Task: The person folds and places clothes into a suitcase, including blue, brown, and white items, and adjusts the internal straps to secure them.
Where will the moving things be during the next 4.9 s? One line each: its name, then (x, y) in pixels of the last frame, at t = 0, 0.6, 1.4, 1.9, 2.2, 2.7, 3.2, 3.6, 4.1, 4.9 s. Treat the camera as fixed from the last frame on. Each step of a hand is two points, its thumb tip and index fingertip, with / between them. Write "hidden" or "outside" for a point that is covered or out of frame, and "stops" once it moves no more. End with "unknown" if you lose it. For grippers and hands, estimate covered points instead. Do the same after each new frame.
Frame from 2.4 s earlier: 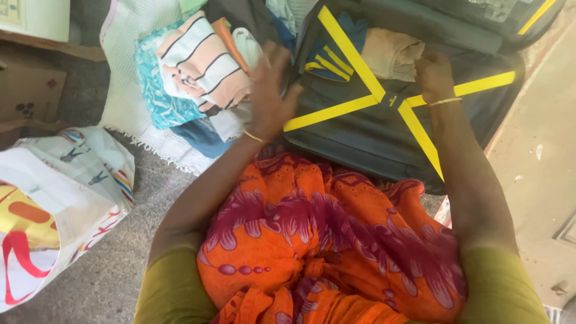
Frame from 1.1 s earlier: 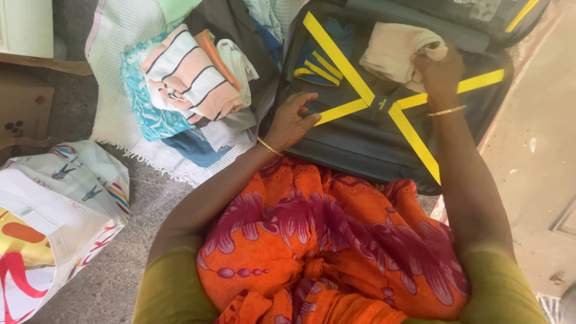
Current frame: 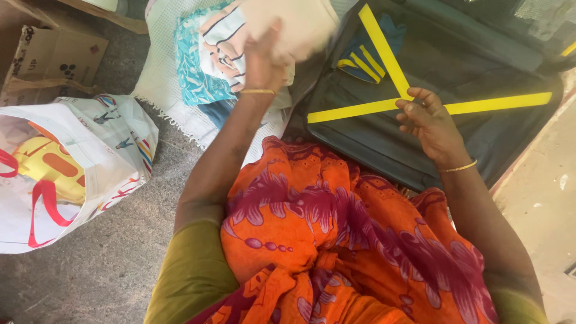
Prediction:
folded beige garment: (290, 25) (264, 22) stops
blue garment with yellow trim: (371, 50) (371, 50) (371, 50) (378, 42) (408, 31) (476, 60) (403, 118) (401, 109) (392, 108) (406, 116)
left hand: (276, 21)/(277, 13) (243, 35)/(217, 29) (331, 119)/(333, 88) (336, 121)/(336, 91) (335, 121)/(336, 91) (338, 108)/(333, 81) (361, 106)/(369, 101) (369, 106)/(376, 100) (354, 92)/(364, 90) (368, 106)/(373, 99)
right hand: (409, 106)/(410, 92) (409, 104)/(410, 92) (402, 54)/(405, 48) (386, 53)/(387, 50) (414, 50)/(418, 38) (473, 79)/(484, 57) (401, 115)/(408, 92) (388, 122)/(386, 102) (389, 130)/(412, 99) (385, 132)/(401, 104)

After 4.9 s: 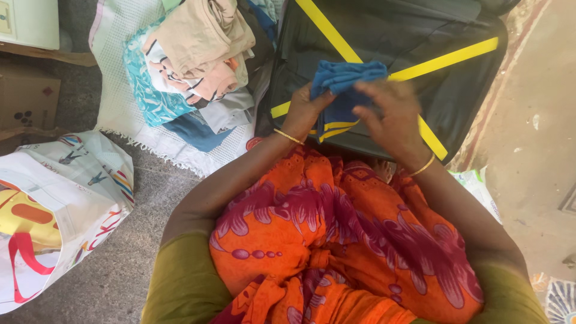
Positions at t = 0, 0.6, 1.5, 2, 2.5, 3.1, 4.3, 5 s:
blue garment with yellow trim: (347, 95) (358, 115) (357, 112) (343, 134) (353, 125) (355, 130) (348, 133) (347, 109)
left hand: (333, 93)/(337, 85) (348, 132)/(353, 104) (338, 105)/(338, 98) (346, 132)/(347, 118) (344, 114)/(349, 109) (345, 133)/(349, 114) (337, 134)/(342, 115) (329, 102)/(333, 95)
right hand: (351, 115)/(359, 85) (365, 109)/(365, 93) (388, 89)/(382, 80) (352, 143)/(351, 110) (362, 121)/(358, 102) (362, 117)/(356, 107) (356, 137)/(348, 118) (403, 101)/(374, 80)

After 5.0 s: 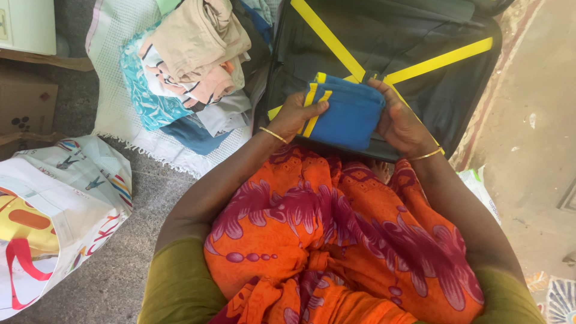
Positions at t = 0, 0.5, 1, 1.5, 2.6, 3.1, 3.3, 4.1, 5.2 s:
blue garment with yellow trim: (343, 112) (344, 110) (344, 109) (345, 85) (348, 107) (345, 79) (347, 86) (405, 100) (394, 71)
left hand: (325, 105)/(329, 99) (328, 104)/(331, 98) (325, 102)/(329, 96) (309, 86)/(335, 98) (322, 92)/(341, 90) (343, 104)/(342, 81) (346, 109)/(347, 86) (359, 116)/(356, 72) (364, 83)/(375, 62)
right hand: (398, 104)/(369, 83) (371, 103)/(365, 89) (368, 108)/(360, 93) (364, 116)/(355, 104) (364, 109)/(362, 89) (341, 122)/(351, 83) (344, 119)/(351, 89) (422, 120)/(412, 74) (396, 151)/(425, 100)

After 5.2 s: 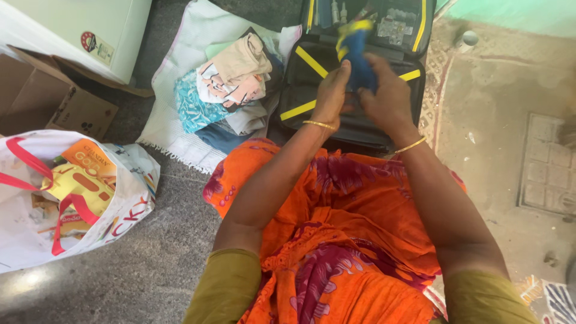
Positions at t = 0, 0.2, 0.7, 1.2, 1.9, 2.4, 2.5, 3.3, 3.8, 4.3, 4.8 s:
blue garment with yellow trim: (356, 57) (345, 65) (360, 72) (363, 70) (357, 80) (363, 98) (362, 100) (356, 93) (341, 77) (364, 69) (345, 53)
left hand: (344, 69)/(350, 72) (334, 62)/(346, 61) (352, 76)/(352, 55) (355, 77)/(357, 56) (353, 76)/(356, 62) (360, 94)/(365, 81) (362, 94)/(367, 81) (345, 90)/(348, 84) (363, 99)/(361, 92) (356, 74)/(351, 62) (296, 44)/(333, 38)
right hand: (363, 91)/(370, 56) (352, 96)/(361, 60) (368, 75)/(371, 62) (364, 74)/(366, 59) (366, 82)/(380, 56) (374, 86)/(375, 74) (374, 84)/(376, 76) (385, 66)/(402, 43) (378, 60)/(358, 65) (373, 70)/(375, 50) (361, 77)/(349, 74)

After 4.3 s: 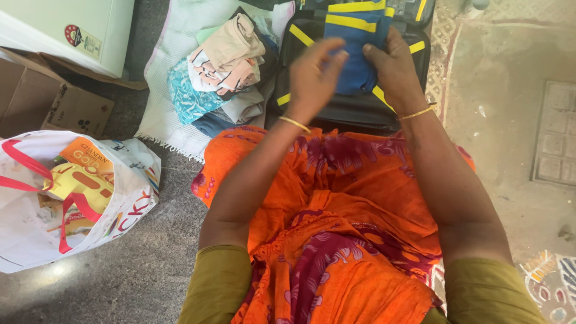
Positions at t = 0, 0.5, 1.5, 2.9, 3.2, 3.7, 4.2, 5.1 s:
blue garment with yellow trim: (356, 49) (333, 32) (335, 32) (356, 71) (358, 71) (360, 74) (356, 89) (344, 58)
left hand: (345, 55)/(340, 41) (279, 26)/(319, 17) (327, 51)/(334, 47) (339, 49)/(338, 45) (341, 51)/(340, 38) (347, 53)/(331, 25) (350, 69)/(347, 60) (310, 32)/(315, 32)
right hand: (365, 49)/(366, 27) (351, 57)/(337, 55) (380, 34)/(343, 33) (382, 39)/(374, 32) (387, 34)/(377, 30) (370, 47)/(368, 43) (356, 59)/(355, 66) (378, 41)/(380, 17)

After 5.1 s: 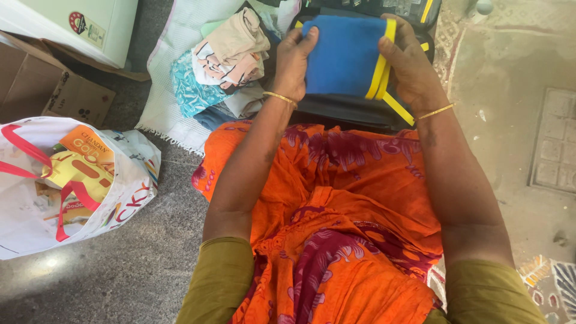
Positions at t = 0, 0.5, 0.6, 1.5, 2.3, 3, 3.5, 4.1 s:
blue garment with yellow trim: (347, 57) (360, 51) (359, 56) (347, 61) (351, 61) (341, 52) (337, 51) (345, 49)
left hand: (315, 30)/(319, 31) (329, 41)/(305, 18) (346, 60)/(326, 11) (328, 34)/(333, 29) (325, 33)/(335, 32) (310, 28)/(324, 27) (310, 30)/(321, 26) (342, 63)/(348, 39)
right hand: (383, 40)/(385, 16) (378, 49)/(397, 2) (371, 62)/(385, 17) (374, 53)/(386, 18) (368, 49)/(368, 26) (359, 61)/(372, 22) (352, 70)/(373, 25) (360, 55)/(349, 44)

